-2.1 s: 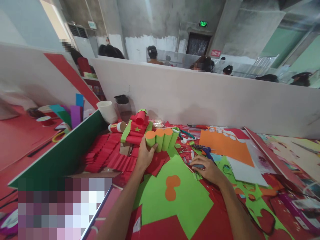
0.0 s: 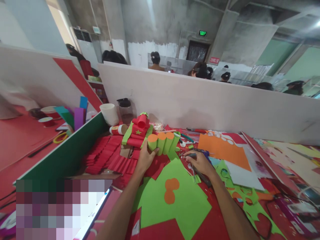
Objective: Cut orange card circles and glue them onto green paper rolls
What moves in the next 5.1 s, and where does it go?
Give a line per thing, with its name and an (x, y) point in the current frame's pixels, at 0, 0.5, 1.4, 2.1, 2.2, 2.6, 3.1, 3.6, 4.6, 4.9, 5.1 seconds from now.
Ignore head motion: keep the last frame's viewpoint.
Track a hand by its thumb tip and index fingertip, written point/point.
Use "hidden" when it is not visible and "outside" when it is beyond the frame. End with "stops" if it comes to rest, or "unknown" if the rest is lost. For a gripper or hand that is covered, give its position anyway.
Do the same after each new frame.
blue hot glue gun: (204, 153) (204, 153) (207, 150) (208, 149) (208, 149) (207, 147) (209, 147) (213, 144) (201, 137) stops
dark blue utility knife: (191, 155) (183, 161) stops
left hand: (159, 148)/(153, 139) (162, 152)/(157, 141) stops
right hand: (187, 157)/(183, 156) (193, 156)/(188, 155) (207, 156)/(209, 159) (205, 160)/(205, 151) (205, 160)/(204, 152) (204, 158)/(204, 151) (206, 159)/(205, 150) (213, 151)/(207, 147) (196, 142)/(197, 146) stops

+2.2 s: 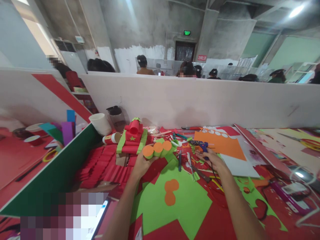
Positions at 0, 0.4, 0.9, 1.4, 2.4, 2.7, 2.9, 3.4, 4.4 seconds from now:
blue hot glue gun: (202, 145) (202, 144) (203, 143) (206, 141) (193, 136) stops
right hand: (202, 157)/(200, 149) (201, 155)/(200, 148) (203, 155)/(201, 147) (206, 148)/(201, 144) (190, 141)/(191, 144) stops

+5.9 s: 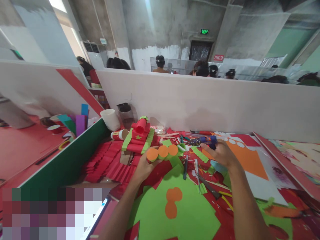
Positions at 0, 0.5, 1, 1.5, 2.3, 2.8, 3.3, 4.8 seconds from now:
blue hot glue gun: (207, 141) (208, 142) (208, 142) (209, 143) (210, 144) (209, 144) (205, 146) (202, 145)
right hand: (202, 146)/(202, 148) (204, 147)/(205, 150) (204, 147)/(203, 148) (204, 148)/(205, 151) (205, 150)/(206, 153) (205, 151)/(207, 155) (202, 152)/(206, 156) (197, 150)/(197, 153)

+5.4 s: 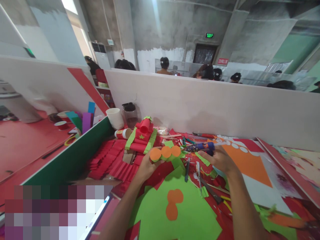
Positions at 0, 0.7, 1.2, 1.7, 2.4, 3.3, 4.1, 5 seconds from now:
blue hot glue gun: (205, 147) (204, 145) (212, 144) (209, 145) (206, 145) (208, 146) (213, 146) (206, 158)
right hand: (199, 152)/(199, 155) (198, 150)/(199, 154) (206, 149)/(205, 150) (203, 150)/(202, 151) (200, 150)/(202, 154) (203, 151)/(206, 156) (208, 152)/(214, 158) (209, 167)/(214, 169)

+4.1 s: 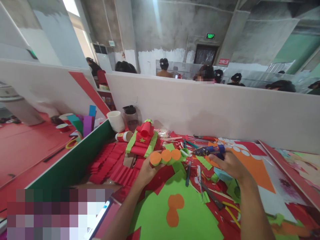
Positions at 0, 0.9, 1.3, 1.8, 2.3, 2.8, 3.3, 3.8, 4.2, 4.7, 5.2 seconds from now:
blue hot glue gun: (214, 151) (207, 161) (199, 168) (200, 172) stops
orange card circle: (173, 219) (173, 219) (173, 219) (173, 219) (173, 219) (172, 212) (170, 203) (193, 169) (194, 155) (186, 153) (186, 153)
right hand: (209, 157)/(215, 163) (210, 171)/(215, 173) (205, 177)/(211, 175) (175, 204)/(169, 196) (177, 208)/(170, 194) (176, 208)/(171, 200) (174, 204)/(172, 205) (195, 166)/(193, 168) (194, 151)/(195, 151) (186, 149)/(189, 150) (185, 150)/(189, 150)

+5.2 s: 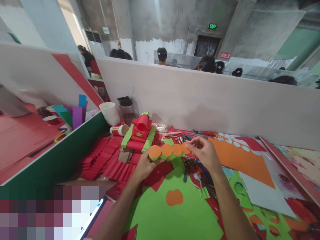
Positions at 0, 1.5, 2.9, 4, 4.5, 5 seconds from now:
orange card circle: (186, 148) (187, 149) (186, 149) (187, 149) (186, 148) (183, 142)
left hand: (165, 160)/(161, 151) (165, 161)/(161, 152) (166, 161)/(162, 152) (166, 161)/(162, 152) (164, 160)/(161, 151) (162, 157)/(156, 147)
right hand: (186, 145)/(190, 145) (189, 141)/(187, 142) (186, 154)/(184, 143) (192, 144)/(191, 148) (203, 140)/(204, 150) (198, 144)/(197, 148)

